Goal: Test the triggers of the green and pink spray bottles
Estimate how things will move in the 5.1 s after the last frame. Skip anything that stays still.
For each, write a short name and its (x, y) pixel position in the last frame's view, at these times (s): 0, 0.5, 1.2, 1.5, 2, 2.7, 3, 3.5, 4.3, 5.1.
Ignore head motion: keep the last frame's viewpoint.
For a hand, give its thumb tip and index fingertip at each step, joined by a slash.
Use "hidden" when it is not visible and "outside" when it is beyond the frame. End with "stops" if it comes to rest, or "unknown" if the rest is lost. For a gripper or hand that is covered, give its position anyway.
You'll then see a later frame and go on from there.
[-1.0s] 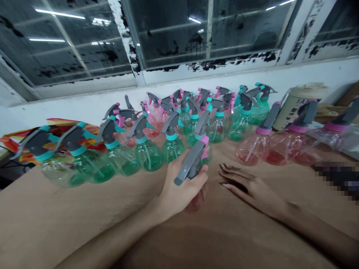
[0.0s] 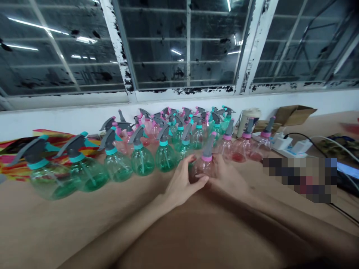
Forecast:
pink spray bottle with grey trigger: (206, 164) (207, 148) stops
pink spray bottle with grey trigger: (226, 143) (226, 143) (226, 143) (227, 143) (230, 171) (189, 180) (189, 181) (191, 180) (191, 177) (191, 177)
left hand: (205, 179)/(196, 156) (197, 189)/(200, 176) (196, 187)/(199, 174) (196, 185)/(199, 174) (206, 189)/(203, 170) (202, 174)/(202, 156) (192, 174)/(197, 165) (198, 171)/(199, 174) (197, 170)/(199, 163) (201, 166)/(201, 168)
right hand: (204, 172)/(206, 159) (203, 154)/(209, 144) (228, 142)/(231, 138) (222, 144)/(228, 140) (224, 181)/(230, 166) (179, 215)/(184, 180) (213, 193)/(205, 176) (216, 187)/(208, 176) (218, 190)/(210, 176) (218, 192)/(211, 176)

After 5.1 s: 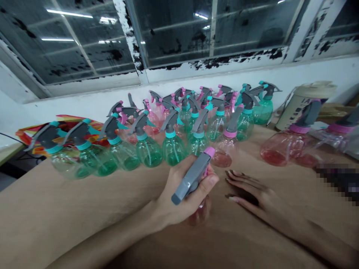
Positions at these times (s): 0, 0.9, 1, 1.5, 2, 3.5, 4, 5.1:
left hand: (213, 176)/(213, 178) (205, 176)/(210, 170) (205, 177)/(210, 172) (208, 174)/(210, 170) (207, 176)/(210, 173) (205, 171)/(205, 175) (207, 171)/(209, 157) (209, 170)/(205, 170)

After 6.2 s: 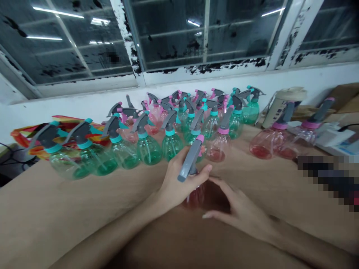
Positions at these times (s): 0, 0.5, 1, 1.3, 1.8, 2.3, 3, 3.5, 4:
pink spray bottle with grey trigger: (194, 176) (210, 177) (257, 146) (251, 138) (246, 135) stops
pink spray bottle with grey trigger: (273, 134) (273, 134) (273, 134) (273, 134) (273, 134) (270, 132) (250, 168) (163, 189) (162, 186)
left hand: (209, 167)/(204, 150) (218, 184)/(205, 152) (208, 194)/(213, 181) (207, 192)/(212, 183) (206, 192)/(212, 181) (205, 191)/(211, 180) (211, 188)/(213, 173) (176, 187)/(163, 155) (165, 177)/(167, 160)
right hand: (208, 214)/(205, 178) (202, 196)/(210, 167) (251, 158)/(258, 142) (246, 146)/(254, 133) (255, 141)/(264, 127) (269, 133)/(275, 130) (248, 178)/(253, 161) (154, 216)/(169, 183) (191, 201)/(186, 176)

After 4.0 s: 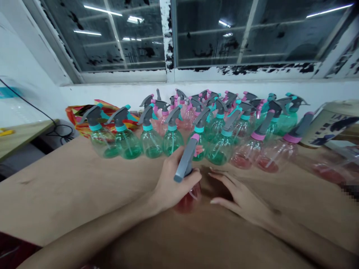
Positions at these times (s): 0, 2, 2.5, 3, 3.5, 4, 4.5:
pink spray bottle with grey trigger: (188, 178) hidden (198, 174) (198, 173) (198, 173) (198, 174) hidden
right hand: (213, 200)/(209, 174) (222, 199)/(215, 176) stops

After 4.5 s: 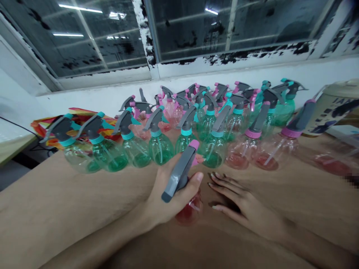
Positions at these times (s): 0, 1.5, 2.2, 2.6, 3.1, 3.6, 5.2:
pink spray bottle with grey trigger: hidden (185, 191) (186, 190) (186, 190) (186, 194) (187, 197) (327, 142)
right hand: (219, 208)/(210, 184) (220, 208)/(209, 184) (220, 208)/(210, 184) (220, 207)/(210, 184) (220, 208)/(210, 184) (220, 214)/(210, 185) (332, 150)/(333, 134)

